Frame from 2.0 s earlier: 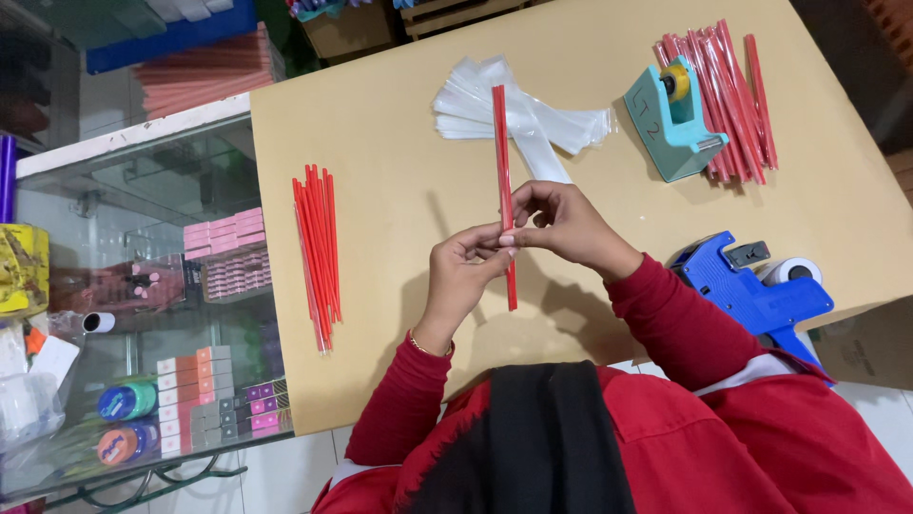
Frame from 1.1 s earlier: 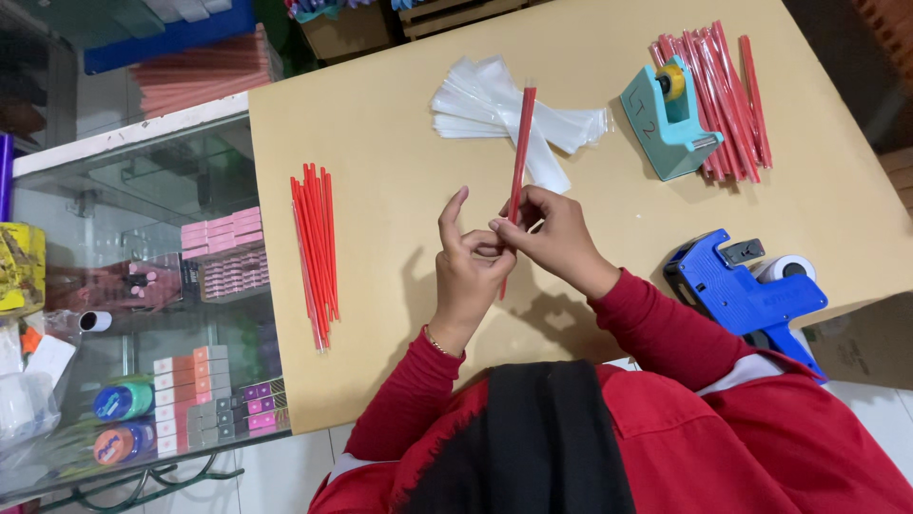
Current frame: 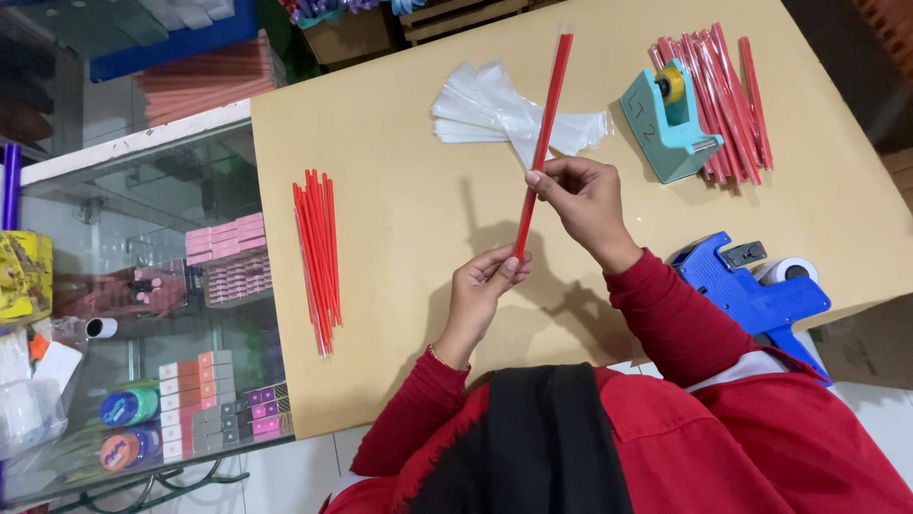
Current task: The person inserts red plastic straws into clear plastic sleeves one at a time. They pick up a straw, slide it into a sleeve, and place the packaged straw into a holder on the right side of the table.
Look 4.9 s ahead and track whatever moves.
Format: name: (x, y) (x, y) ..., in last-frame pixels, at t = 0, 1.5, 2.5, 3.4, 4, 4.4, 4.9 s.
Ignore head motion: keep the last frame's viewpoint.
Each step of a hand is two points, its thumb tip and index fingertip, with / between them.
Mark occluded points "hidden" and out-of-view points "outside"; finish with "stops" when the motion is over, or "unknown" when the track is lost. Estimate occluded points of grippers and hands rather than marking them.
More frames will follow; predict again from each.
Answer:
red straws in clear sleeve: (542, 147) (526, 152) (486, 122) (483, 122) (481, 130) (499, 131) (505, 132)
left hand: (516, 259)/(519, 246) (506, 257)/(508, 250) (503, 249)/(496, 235) (502, 247)/(492, 232) (504, 254)/(494, 239) (508, 254)/(501, 239) (519, 262)/(509, 235)
right hand: (529, 175)/(530, 175) (719, 132)/(712, 135) (585, 200)/(583, 192) (501, 228)/(513, 190) (494, 230)/(495, 213) (493, 242)/(500, 223) (500, 253)/(506, 221)

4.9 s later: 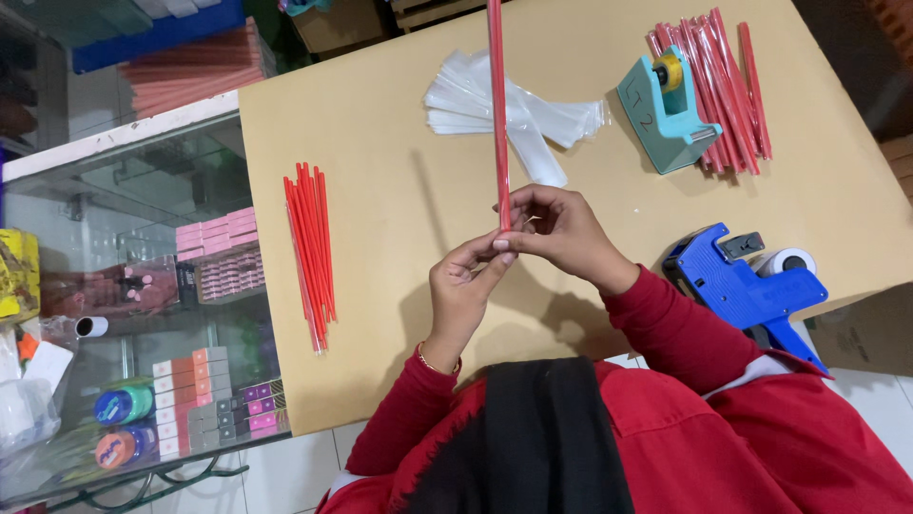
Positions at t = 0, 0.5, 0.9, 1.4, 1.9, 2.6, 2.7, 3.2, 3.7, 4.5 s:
red straws in clear sleeve: (499, 121) (518, 141) (529, 130) (460, 208) (499, 243) (500, 245) (500, 240) (511, 247) (515, 248) (509, 243)
left hand: (515, 255)/(504, 227) (505, 256)/(511, 255) (489, 242)/(481, 225) (452, 190)/(455, 173) (505, 226)/(506, 216) (506, 229)/(502, 214) (508, 225)/(506, 213) (518, 229)/(515, 214) (515, 225)/(515, 215) (508, 224)/(508, 214)
right hand: (495, 245)/(501, 213) (510, 221)/(492, 222) (507, 227)/(500, 242) (486, 278)/(488, 293) (511, 168)/(496, 150) (491, 205)/(500, 174) (493, 185)/(502, 173) (516, 162)/(520, 164) (716, 112)/(719, 112) (711, 144)/(703, 149)

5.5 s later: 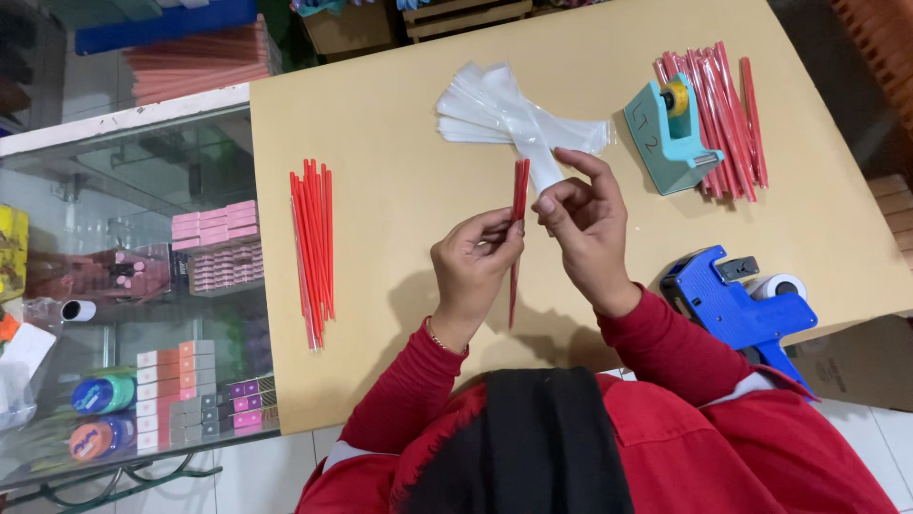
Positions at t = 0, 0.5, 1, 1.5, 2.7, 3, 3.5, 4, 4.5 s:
red straws in clear sleeve: (516, 246) (518, 243) (519, 245) (515, 251) (516, 248) (509, 255) (506, 262) stops
left hand: (518, 227)/(511, 212) (520, 229)/(515, 210) (520, 231)/(515, 214) (513, 232)/(510, 215) (515, 229)/(513, 214) (514, 240)/(516, 236) (514, 238)/(510, 232) (517, 236)/(506, 210) (520, 238)/(516, 225)
right hand: (542, 198)/(559, 151) (536, 185)/(561, 149) (525, 181)/(545, 159) (504, 217)/(510, 201) (531, 223)/(547, 203) (517, 234)/(532, 219) (512, 240)/(525, 229) (527, 228)/(529, 226) (528, 234)/(527, 221)

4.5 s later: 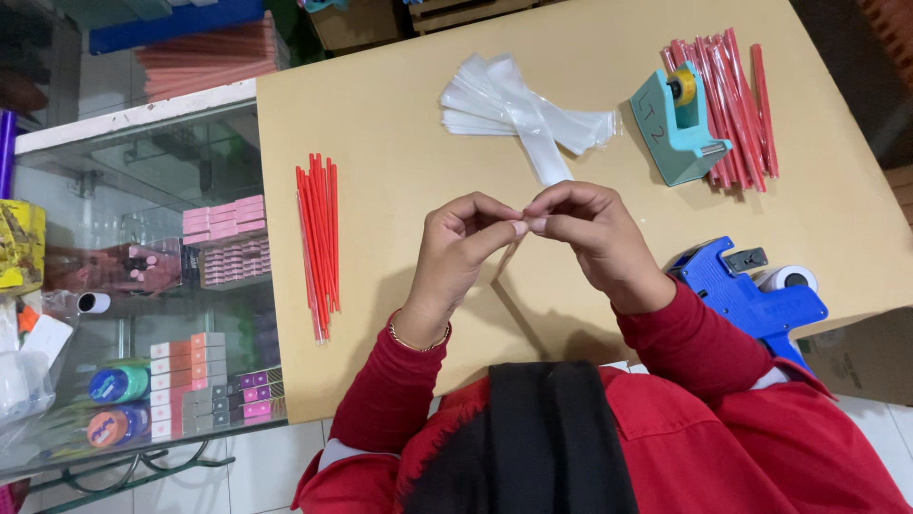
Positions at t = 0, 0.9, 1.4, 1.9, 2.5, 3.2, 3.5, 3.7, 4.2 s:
left hand: (522, 228)/(519, 214) (524, 227)/(518, 210) (517, 217)/(513, 206) (487, 218)/(490, 210) (499, 222)/(496, 202) (499, 221)/(496, 202) (501, 221)/(505, 202) (505, 220)/(512, 204) (509, 225)/(517, 208)
right hand: (531, 223)/(529, 211) (528, 224)/(528, 213) (524, 203)/(520, 214) (686, 117)/(684, 107) (715, 136)/(716, 139) (693, 181)/(691, 182) (617, 178)/(615, 166) (539, 206)/(535, 194) (525, 204)/(519, 168)

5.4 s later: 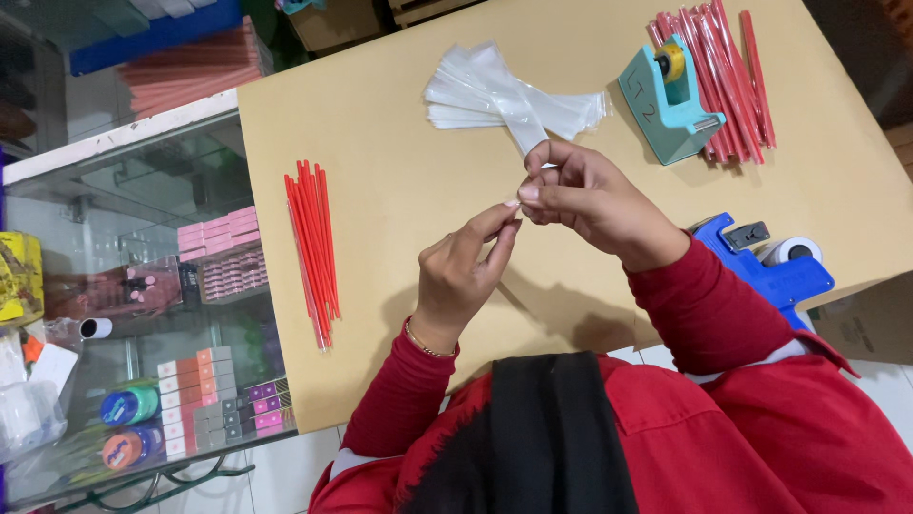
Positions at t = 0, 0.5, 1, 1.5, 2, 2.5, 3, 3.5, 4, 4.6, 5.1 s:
red straws in clear sleeve: (506, 241) (509, 243) (507, 242) (511, 239) (510, 253) (513, 255) (510, 253) (507, 241) (508, 229) (519, 208) (503, 207)
left hand: (509, 219)/(513, 208) (512, 222)/(519, 210) (509, 222)/(513, 209) (502, 225)/(514, 201) (504, 232)/(503, 201) (507, 233)/(493, 188) (504, 228)/(490, 179) (497, 216)/(472, 161) (511, 208)/(474, 160) (521, 228)/(520, 214) (503, 205)/(507, 216)
right hand: (528, 197)/(530, 177) (530, 203)/(540, 178) (524, 206)/(542, 187) (525, 217)/(531, 191) (507, 223)/(498, 212) (506, 248)/(514, 230) (519, 236)/(509, 213) (525, 211)/(496, 229) (536, 201)/(503, 175) (553, 157)/(530, 142) (527, 267)/(519, 258)

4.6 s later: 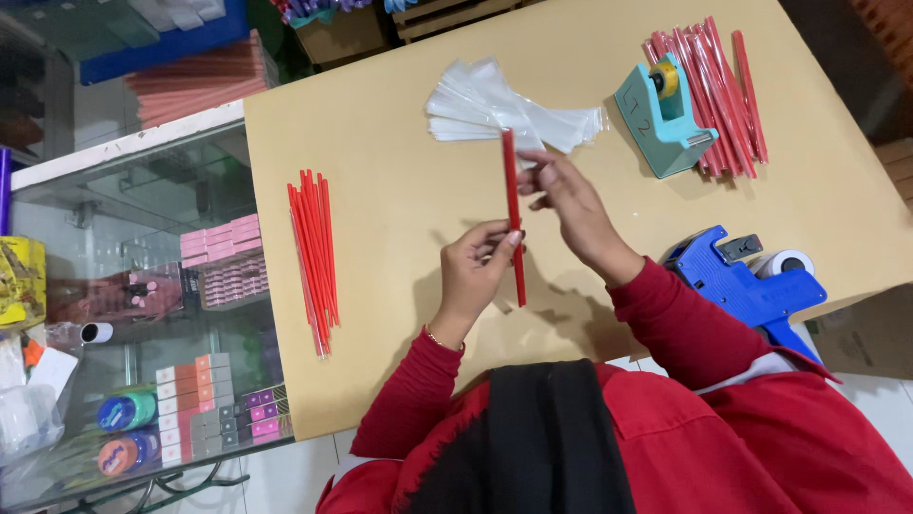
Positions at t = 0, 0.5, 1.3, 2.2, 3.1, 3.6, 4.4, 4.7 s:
red straws in clear sleeve: (515, 217) (499, 216) (731, 104) (722, 105) (722, 105) hidden hidden hidden
single red straw: hidden hidden hidden (323, 247) (379, 246) (424, 231) (502, 250) (501, 250)
empty clear plastic sleeve: (526, 141) (526, 141) (526, 141) (530, 144) (527, 153) (534, 162) stops
left hand: (516, 236)/(516, 223) (499, 214)/(503, 224) (422, 261)/(408, 241) (356, 277)/(342, 257) (391, 273)/(375, 242) (427, 267)/(417, 242) (363, 259)/(350, 246) (350, 261)/(333, 257)
right hand: (547, 167)/(525, 153) (522, 275)/(515, 266) (759, 125)/(742, 124) (545, 197)/(549, 192) (559, 196)/(552, 187) (545, 228)/(548, 207) (512, 243)/(515, 239) (512, 243)/(515, 241)

